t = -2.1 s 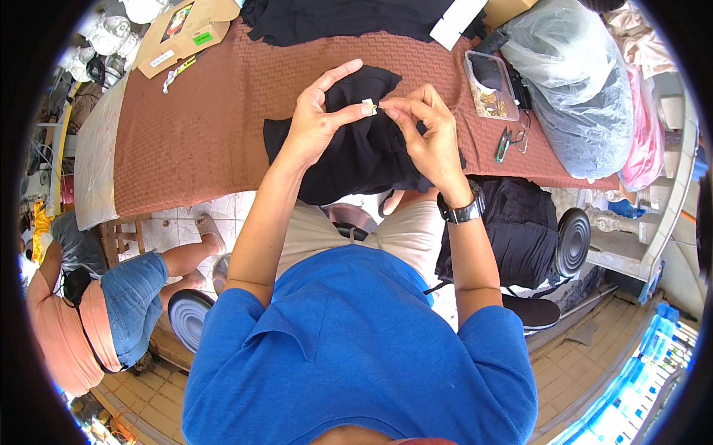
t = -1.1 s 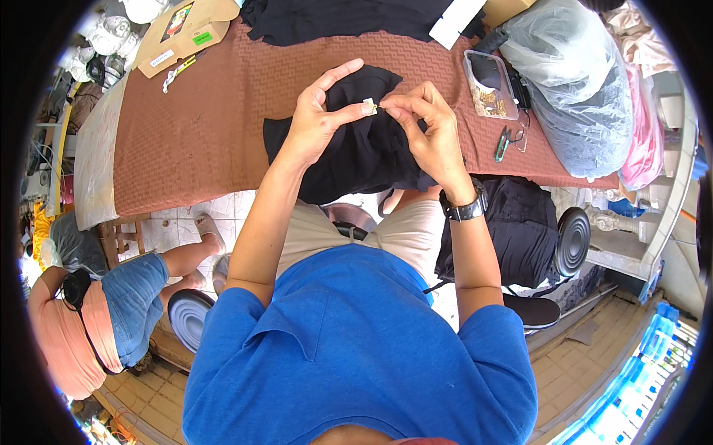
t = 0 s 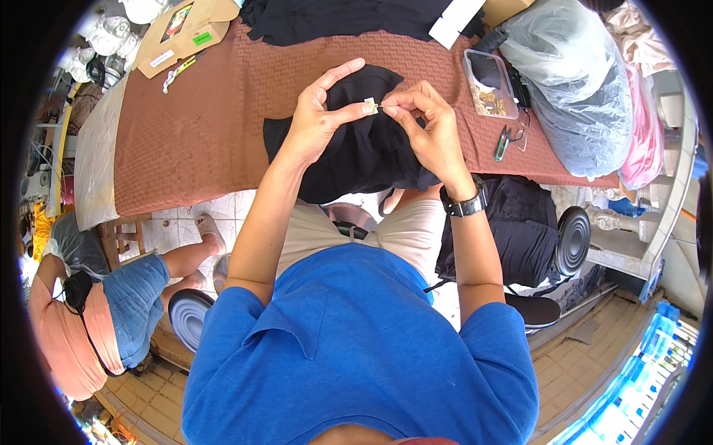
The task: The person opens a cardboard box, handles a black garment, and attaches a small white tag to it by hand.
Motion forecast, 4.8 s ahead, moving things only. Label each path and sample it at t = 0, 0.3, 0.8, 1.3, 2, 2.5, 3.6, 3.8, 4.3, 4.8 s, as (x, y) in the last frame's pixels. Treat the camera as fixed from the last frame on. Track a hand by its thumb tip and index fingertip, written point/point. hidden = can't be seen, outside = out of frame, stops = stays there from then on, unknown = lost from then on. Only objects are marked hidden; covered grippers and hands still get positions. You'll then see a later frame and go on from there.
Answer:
black garment: (359, 149) (359, 149) (361, 154) (364, 148) (361, 150) (368, 156) (373, 165) stops
small white tag: (370, 106) (370, 106) (371, 106) (358, 103) (367, 104) (380, 109) (386, 119) (386, 119) stops
sewing needle with thread: (380, 106) (380, 106) hidden hidden hidden (392, 109) (397, 119) stops
left hand: (373, 108)/(364, 66) (374, 109)/(366, 67) (376, 109)/(365, 66) (361, 104)/(351, 64) (373, 106)/(357, 62) (384, 113)/(370, 63) (389, 122)/(378, 69) (390, 124)/(381, 72) stops
right hand: (390, 110)/(388, 103) (390, 106)/(392, 100) (388, 103)/(386, 100) (678, 271)/(679, 284) (439, 106)/(438, 97) (409, 116)/(404, 105) (409, 122)/(405, 113) (409, 123)/(405, 116) (404, 126)/(404, 119) (406, 122)/(408, 107)

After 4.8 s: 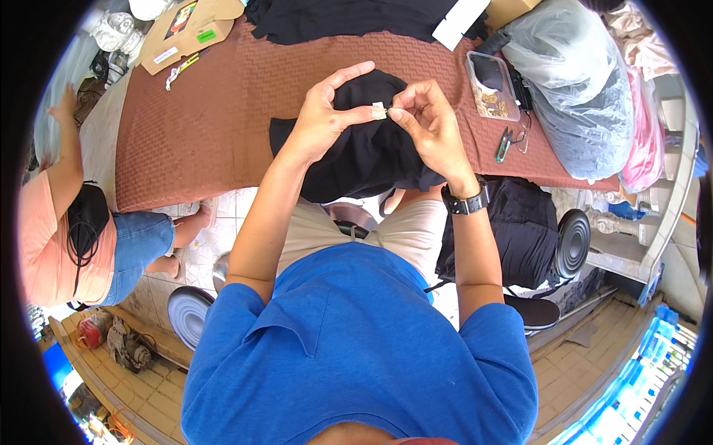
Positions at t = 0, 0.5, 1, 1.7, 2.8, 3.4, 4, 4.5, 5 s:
black garment: (363, 152) (365, 153) (365, 146) (352, 135) (352, 136) (349, 133) (351, 140) (353, 132) (355, 126)
small white tag: (379, 110) (377, 106) (361, 102) (358, 90) (362, 94) (363, 82) (355, 76) (346, 63) (362, 65)
sewing needle with thread: (388, 110) hidden hidden (373, 87) (370, 92) (391, 83) (417, 82) (418, 81) (384, 69)
left hand: (378, 111)/(371, 67) (380, 109)/(368, 65) (362, 104)/(351, 63) (361, 92)/(349, 54) (365, 96)/(355, 54) (363, 83)/(352, 46) (362, 79)/(343, 38) (351, 64)/(331, 28) (370, 67)/(353, 24)
right hand: (393, 110)/(394, 96) (389, 104)/(387, 100) (684, 266)/(699, 272) (392, 89)/(387, 80) (388, 97)/(380, 88) (401, 88)/(397, 82) (422, 87)/(422, 82) (424, 88)/(423, 84) (393, 77)/(392, 70)

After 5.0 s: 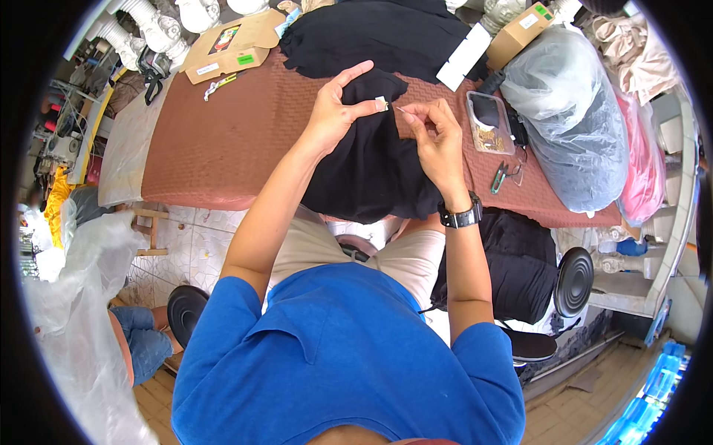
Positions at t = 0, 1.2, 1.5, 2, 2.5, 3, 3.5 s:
small white tag: (381, 103) (386, 115) (386, 118) (387, 119) (384, 118) (376, 120) (373, 114)
left hand: (387, 106)/(376, 66) (387, 118)/(382, 80) (387, 119)/(382, 82) (388, 121)/(383, 83) (387, 121)/(378, 82) (375, 121)/(369, 84) (375, 114)/(364, 78)
right hand: (407, 116)/(406, 110) (404, 119)/(399, 112) (404, 122)/(401, 115) (399, 124)/(400, 116) (395, 118)/(393, 115) (631, 158)/(624, 150) (627, 176)/(627, 171)

